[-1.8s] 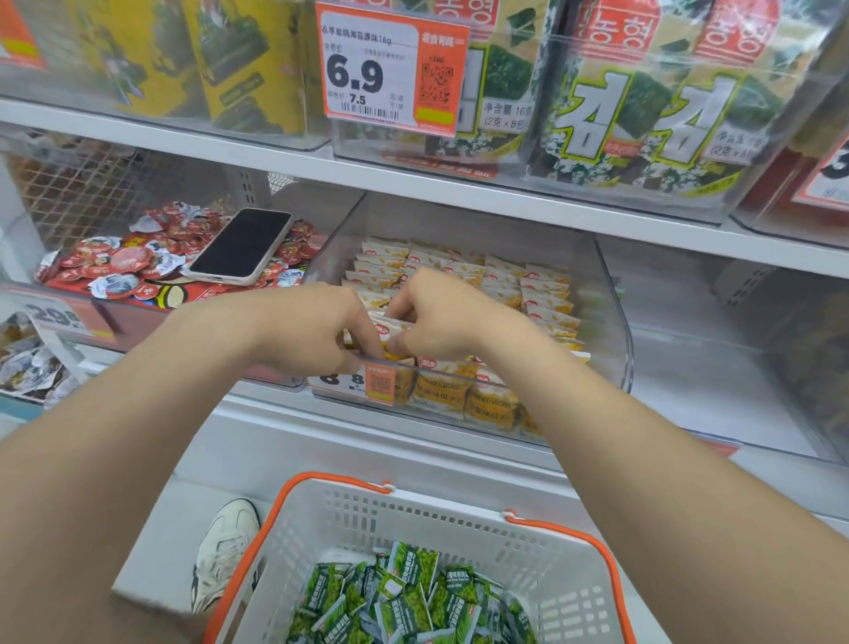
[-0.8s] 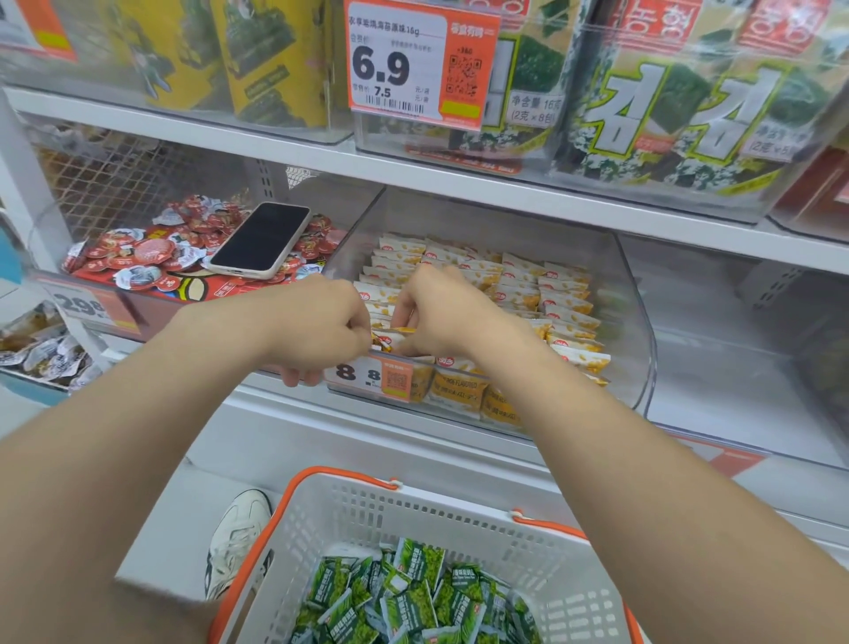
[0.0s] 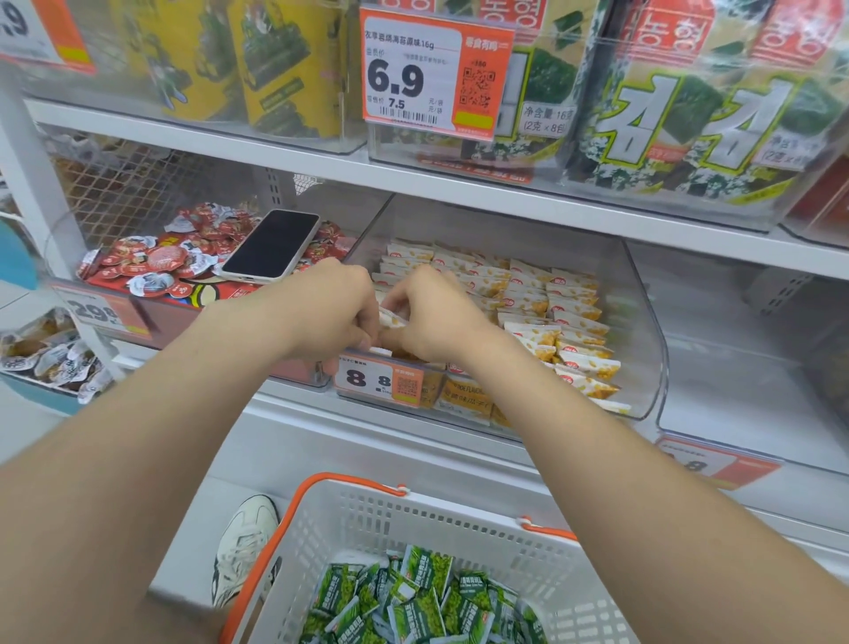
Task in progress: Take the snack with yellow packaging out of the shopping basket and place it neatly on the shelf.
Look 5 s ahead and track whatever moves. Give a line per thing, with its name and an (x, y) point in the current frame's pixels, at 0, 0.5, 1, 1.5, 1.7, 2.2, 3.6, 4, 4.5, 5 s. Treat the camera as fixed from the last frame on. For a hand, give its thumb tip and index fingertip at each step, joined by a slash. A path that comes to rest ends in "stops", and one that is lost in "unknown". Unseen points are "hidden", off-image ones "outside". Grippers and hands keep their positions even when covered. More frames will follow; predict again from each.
yellow and white snack packet: (390, 323) (379, 329) (380, 328) (390, 334) (387, 342) (388, 337) hidden hidden hidden hidden
left hand: (359, 335)/(365, 346) (351, 333)/(354, 336) (368, 336)/(386, 318) (369, 335)/(365, 340) (365, 334)/(372, 342) (369, 334)/(378, 328) (439, 366)/(431, 348) (421, 354)/(434, 358) (464, 322)/(472, 313) (482, 345)/(481, 317)
right hand: (366, 339)/(388, 334) (369, 338)/(381, 332) (403, 310)/(377, 308) (408, 323)/(400, 327) (406, 322)/(414, 318) (404, 320)/(416, 305) (467, 368)/(470, 362) (473, 368)/(468, 363) (492, 354)/(507, 316) (498, 360)/(502, 319)

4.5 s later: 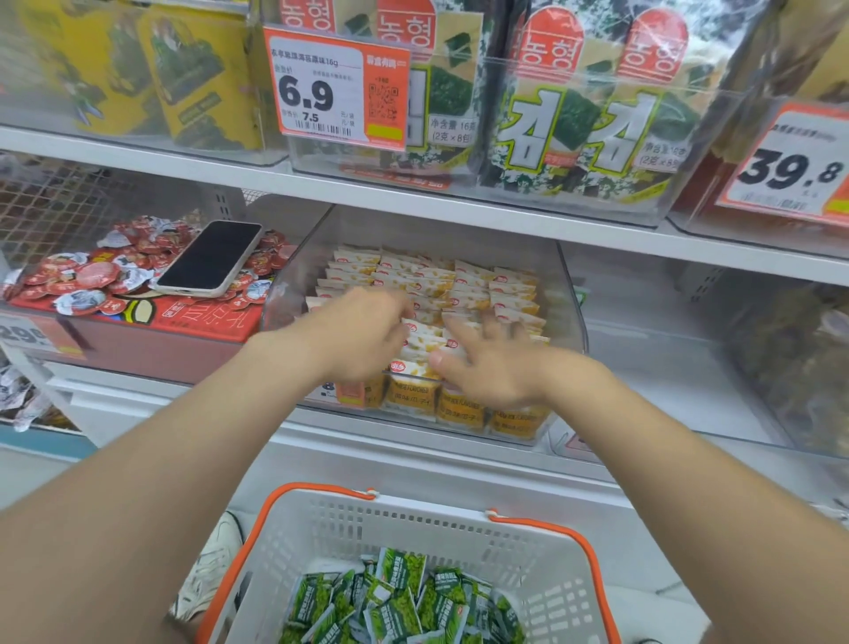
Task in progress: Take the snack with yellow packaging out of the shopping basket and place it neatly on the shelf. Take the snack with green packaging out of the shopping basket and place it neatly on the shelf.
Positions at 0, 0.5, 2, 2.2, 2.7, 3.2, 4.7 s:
clear plastic bin with 8.8 price tag: (657, 359) (657, 359) (701, 366) (710, 364) (725, 393) stops
left hand: (403, 323)/(412, 313) (425, 344)/(426, 317) (588, 421)/(595, 411) (606, 400)/(610, 388) (633, 474)/(622, 463) outside (670, 583)/(666, 557)
right hand: (429, 352)/(447, 315) (440, 358)/(445, 318) (744, 461)/(689, 449) (769, 453)/(706, 437) (737, 503)/(705, 485) outside (664, 623)/(663, 595)

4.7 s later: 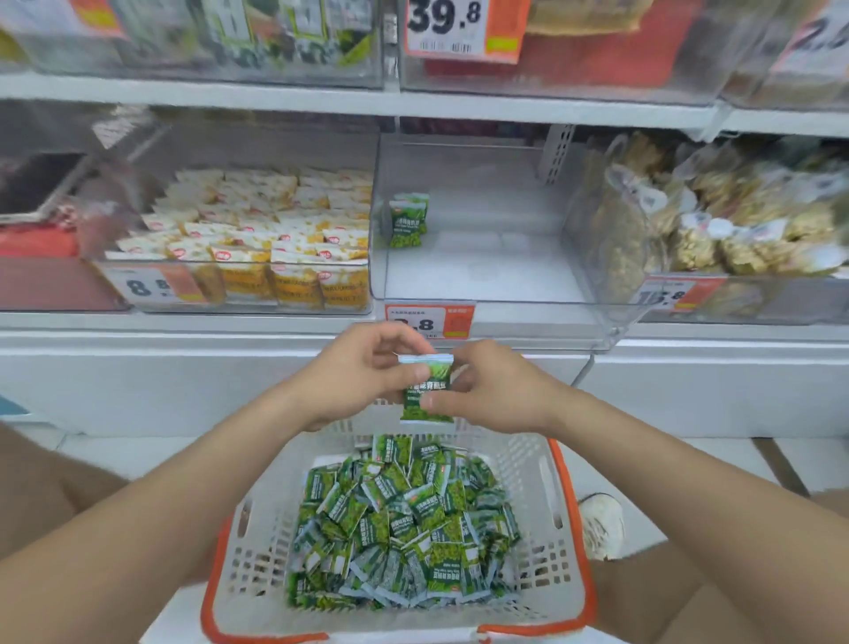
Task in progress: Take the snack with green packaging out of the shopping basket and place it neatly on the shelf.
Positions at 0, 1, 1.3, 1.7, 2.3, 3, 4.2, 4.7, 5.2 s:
green pea snack packet: (426, 388) (412, 233) (401, 231) (406, 228) (408, 216) stops
green pea snack packet: hidden hidden hidden hidden hidden hidden (457, 378) (428, 259) (413, 254)
left hand: (427, 374)/(429, 359) (389, 228)/(360, 195) (387, 235)/(373, 215) (390, 233)/(377, 212) (381, 209)/(366, 193) (408, 506)/(403, 512) (463, 419)/(446, 386) (430, 291)/(399, 275) (388, 253)/(376, 199)
right hand: (419, 400)/(434, 388) (402, 242)/(424, 235) (393, 234)/(412, 225) (402, 234)/(437, 206) (435, 225)/(420, 225) (500, 513)/(502, 514) (452, 387)/(506, 392) (417, 263)/(427, 269) (410, 257)/(432, 263)

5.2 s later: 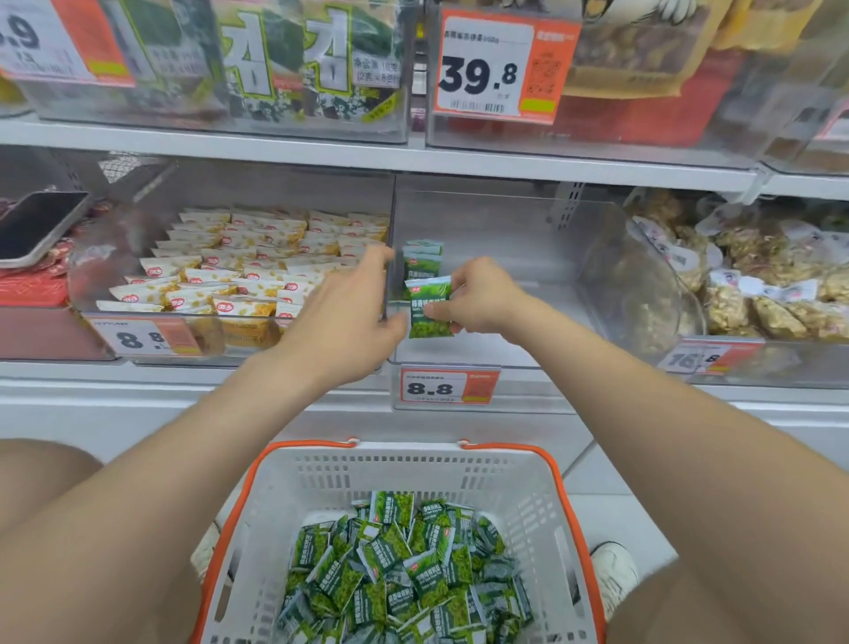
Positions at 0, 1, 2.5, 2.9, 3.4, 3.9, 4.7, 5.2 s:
green pea snack packet: (428, 307) (420, 272) stops
green pea snack packet: hidden hidden hidden hidden (464, 478) (446, 322) (419, 294) (418, 291)
left hand: (406, 312)/(395, 254) (402, 312)/(391, 251) (391, 598)/(399, 548) (399, 565)/(386, 543) (467, 495)/(475, 459) (453, 331)/(436, 305) (389, 329)/(381, 324) (387, 327)/(380, 326)
right hand: (426, 310)/(448, 316) (448, 290)/(445, 303) (476, 579)/(471, 589) (470, 566)/(467, 574) (470, 415)/(482, 421) (460, 316)/(448, 322) (421, 291)/(434, 271) (408, 287)/(434, 288)

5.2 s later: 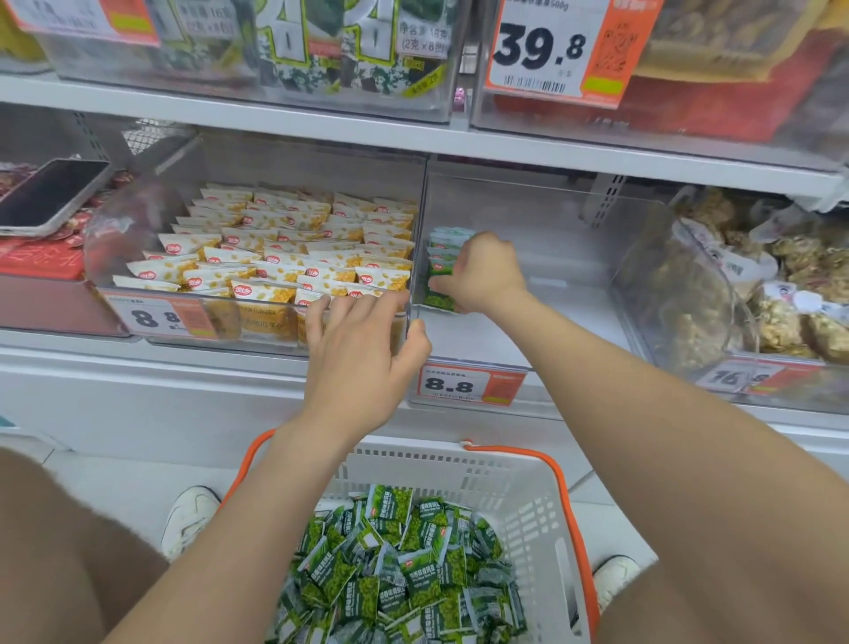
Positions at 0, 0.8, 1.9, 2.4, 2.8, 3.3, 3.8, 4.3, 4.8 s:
green pea snack packet: hidden hidden (432, 500) (483, 318) (501, 267) (492, 261) (456, 308) (440, 292) (445, 298)
left hand: (412, 323)/(404, 320) (385, 487)/(379, 496) (439, 508)/(431, 506) (482, 278)/(471, 275) (476, 238)/(477, 285) (463, 280)/(453, 258) (429, 331)/(416, 308) (434, 333)/(411, 316) (419, 305)/(402, 278)
right hand: (433, 279)/(461, 283) (471, 558)/(476, 566) (416, 475)/(432, 458) (467, 343)/(482, 291) (507, 258)/(503, 268) (486, 263)/(486, 260) (449, 315)/(472, 294) (434, 295)/(467, 288) (487, 291)/(469, 285)

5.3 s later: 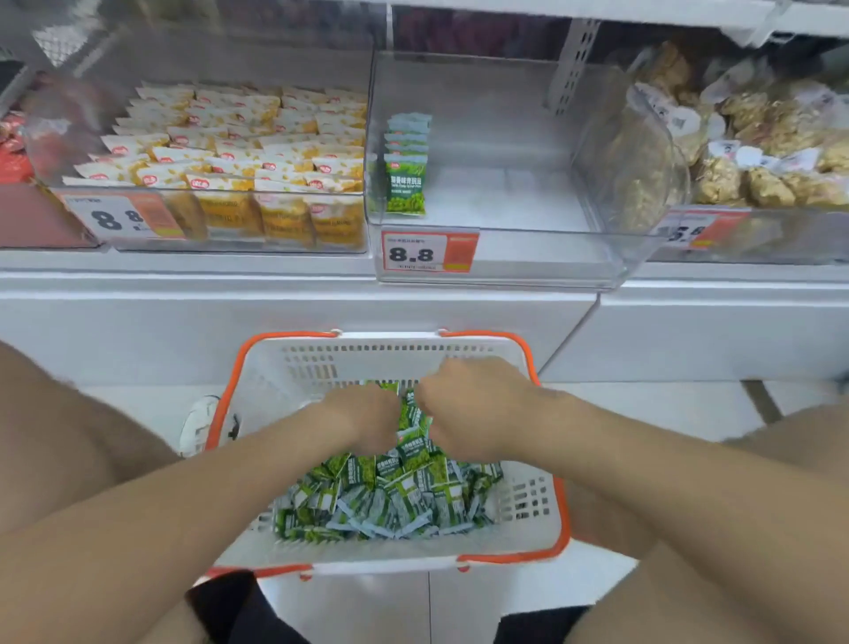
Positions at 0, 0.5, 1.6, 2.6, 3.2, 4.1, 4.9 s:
green pea snack packet: hidden hidden (440, 296) (415, 180) (399, 185) (406, 206) (406, 206)
left hand: (385, 428)/(370, 438) (348, 532)/(381, 530) (424, 283)/(440, 311) (384, 191)/(367, 130) (382, 194)/(367, 135) (345, 258)/(337, 253) (351, 469)/(374, 445)
right hand: (443, 413)/(452, 418) (459, 461)/(460, 469) (431, 301)/(438, 280) (409, 186)/(432, 186) (394, 197)/(422, 176) (444, 201)/(425, 204) (459, 429)/(454, 434)

